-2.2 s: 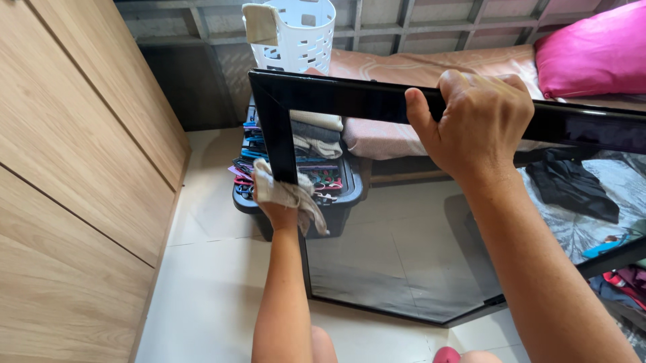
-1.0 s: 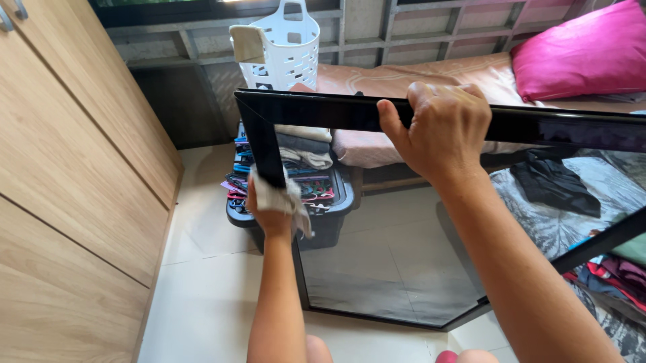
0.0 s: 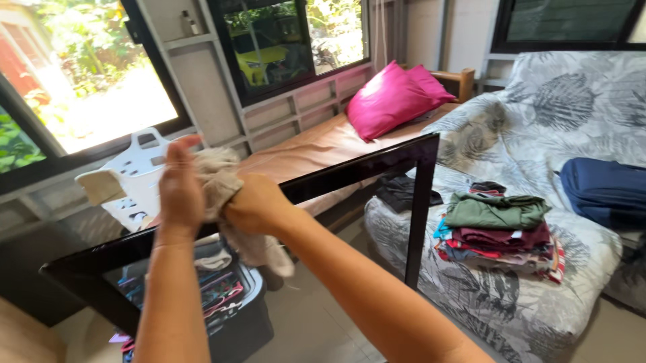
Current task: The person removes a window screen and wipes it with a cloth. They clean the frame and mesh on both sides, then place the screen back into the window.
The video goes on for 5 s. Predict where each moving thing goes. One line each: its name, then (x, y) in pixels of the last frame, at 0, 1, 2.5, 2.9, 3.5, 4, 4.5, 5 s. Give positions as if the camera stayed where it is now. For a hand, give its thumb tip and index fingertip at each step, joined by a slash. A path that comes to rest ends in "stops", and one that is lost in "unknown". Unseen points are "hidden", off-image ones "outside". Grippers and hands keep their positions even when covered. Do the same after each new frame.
black-framed window screen: (293, 313) (289, 286) (332, 242) (325, 239) (315, 246) (318, 239) (322, 231) (314, 245)
off-white cleaning cloth: (227, 197) (374, 157) (425, 166) (417, 239) (426, 168) (435, 164) (420, 219) (420, 215)
left hand: (176, 144)/(198, 143) (239, 166)/(229, 192) (359, 160)/(332, 167) stops
right hand: (222, 201)/(224, 192) (309, 166)/(325, 164) (428, 149)/(433, 136) (420, 218)/(423, 208) (435, 156)/(433, 148) (447, 144)/(441, 132) (439, 196)/(433, 189) (428, 196)/(426, 188)

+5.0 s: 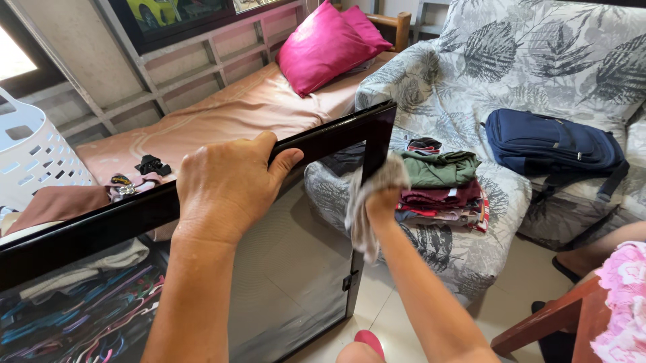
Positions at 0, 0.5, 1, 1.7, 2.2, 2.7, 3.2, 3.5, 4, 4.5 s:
black-framed window screen: (247, 277) (253, 270) (248, 272) (221, 330) (221, 324) (229, 314) (222, 305) (239, 299) (238, 285) (231, 290)
off-white cleaning cloth: (371, 194) (367, 203) (364, 247) (283, 224) (290, 203) (30, 290) (131, 250) (116, 255) (21, 284) (229, 201)
left hand: (300, 153)/(266, 159) (299, 154)/(264, 159) (298, 155)/(263, 160) (281, 201)/(276, 175) (266, 152)/(269, 147) (93, 295)/(57, 277) (218, 216)/(161, 206) (135, 236)/(89, 230) (58, 275)/(6, 258) (258, 211)/(261, 192)
right hand: (380, 171)/(377, 162) (375, 186)/(373, 178) (375, 223)/(371, 213) (289, 193)/(266, 170) (312, 128)/(323, 121) (316, 123)/(328, 117) (325, 98)/(346, 118) (332, 104)/(345, 115) (336, 101)/(348, 113) (325, 106)/(335, 120)

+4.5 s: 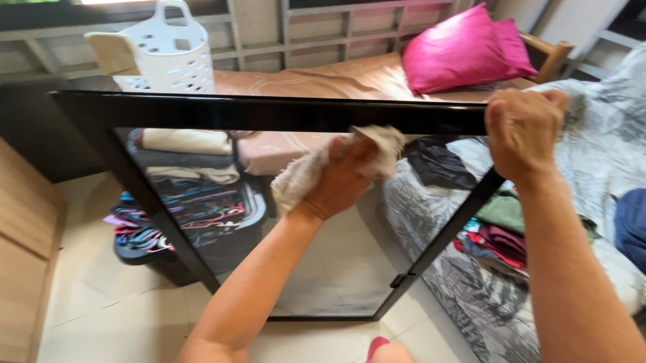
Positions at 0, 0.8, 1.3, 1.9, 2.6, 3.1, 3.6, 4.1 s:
black-framed window screen: (323, 232) (321, 242) (326, 243) (324, 238) (309, 237) (314, 237) (307, 237) (314, 243)
off-white cleaning cloth: (343, 159) (412, 165) (414, 179) (425, 178) (367, 197) (173, 186) (336, 156) (386, 166)
left hand: (364, 178)/(373, 163) (436, 171)/(464, 155) (466, 173)/(466, 166) (469, 178)/(490, 165) (361, 205)/(368, 191) (201, 195)/(181, 174) (340, 181)/(343, 152) (398, 191)/(420, 169)
right hand: (497, 104)/(489, 122) (521, 101)/(480, 110) (525, 103)/(485, 112) (522, 98)/(483, 110) (506, 102)/(487, 112) (511, 101)/(496, 109) (513, 98)/(497, 112) (504, 104)/(484, 110)

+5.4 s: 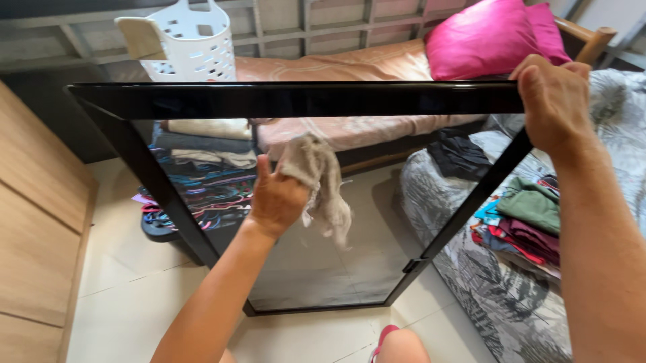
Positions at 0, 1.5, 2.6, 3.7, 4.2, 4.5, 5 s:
black-framed window screen: (323, 217) (306, 223) (301, 223) (305, 217) (314, 215) (323, 215) (327, 214)
off-white cleaning cloth: (315, 179) (227, 146) (184, 143) (272, 205) (282, 211) (309, 147) (225, 146)
left hand: (306, 177)/(311, 157) (274, 158)/(267, 142) (240, 133)/(239, 129) (321, 213)/(302, 186) (337, 225)/(326, 205) (378, 180)/(363, 163) (284, 151)/(255, 124)
right hand: (534, 72)/(516, 89) (316, 87)/(347, 80) (311, 82)/(353, 92) (308, 82)/(351, 90) (312, 81)/(350, 88) stops

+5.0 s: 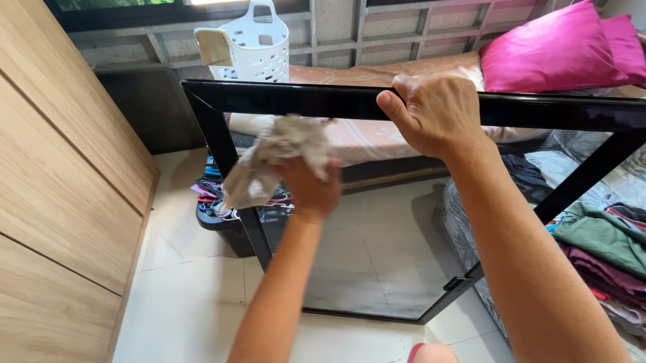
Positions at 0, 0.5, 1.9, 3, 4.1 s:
black-framed window screen: (373, 222) (374, 224) (364, 245) (394, 246) (410, 253)
off-white cleaning cloth: (283, 151) (263, 148) (244, 168) (413, 181) (494, 271)
left hand: (335, 159)/(310, 133) (303, 154)/(289, 138) (287, 155)/(266, 143) (455, 195)/(437, 168) (545, 326)/(545, 297)
right hand: (374, 97)/(407, 103) (374, 95)/(407, 104) (620, 179)/(645, 165) outside outside

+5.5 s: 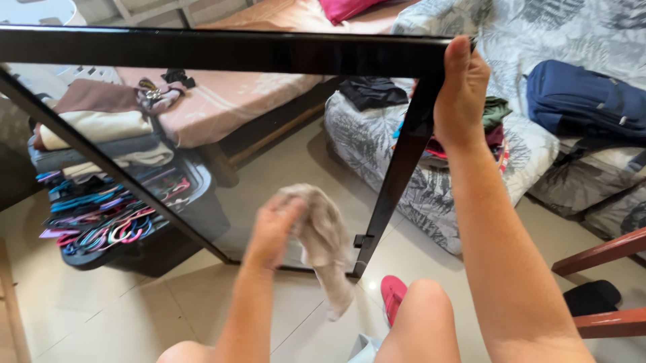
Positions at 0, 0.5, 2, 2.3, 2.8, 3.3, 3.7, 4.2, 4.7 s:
black-framed window screen: (268, 176) (255, 182) (276, 181) (267, 176) (259, 179) (252, 171) (244, 169) (243, 181) (251, 187)
off-white cleaning cloth: (321, 234) (282, 267) (378, 142) (365, 155) (240, 140) (317, 187) (345, 140) (271, 216) (261, 228)
left hand: (296, 207)/(302, 197) (286, 258)/(293, 256) (378, 159)/(398, 147) (370, 177)/(377, 162) (268, 140)/(259, 117) (319, 202)/(327, 180) (349, 162)/(353, 149) (276, 228)/(281, 206) (250, 228)/(252, 214)
right hand: (462, 45)/(427, 64) (455, 41)/(424, 64) (473, 53)/(438, 70) (473, 47)/(434, 67) (462, 50)/(427, 69) (464, 42)/(427, 61) (463, 44)/(424, 57) (448, 48)/(420, 61) (449, 46)/(429, 63)

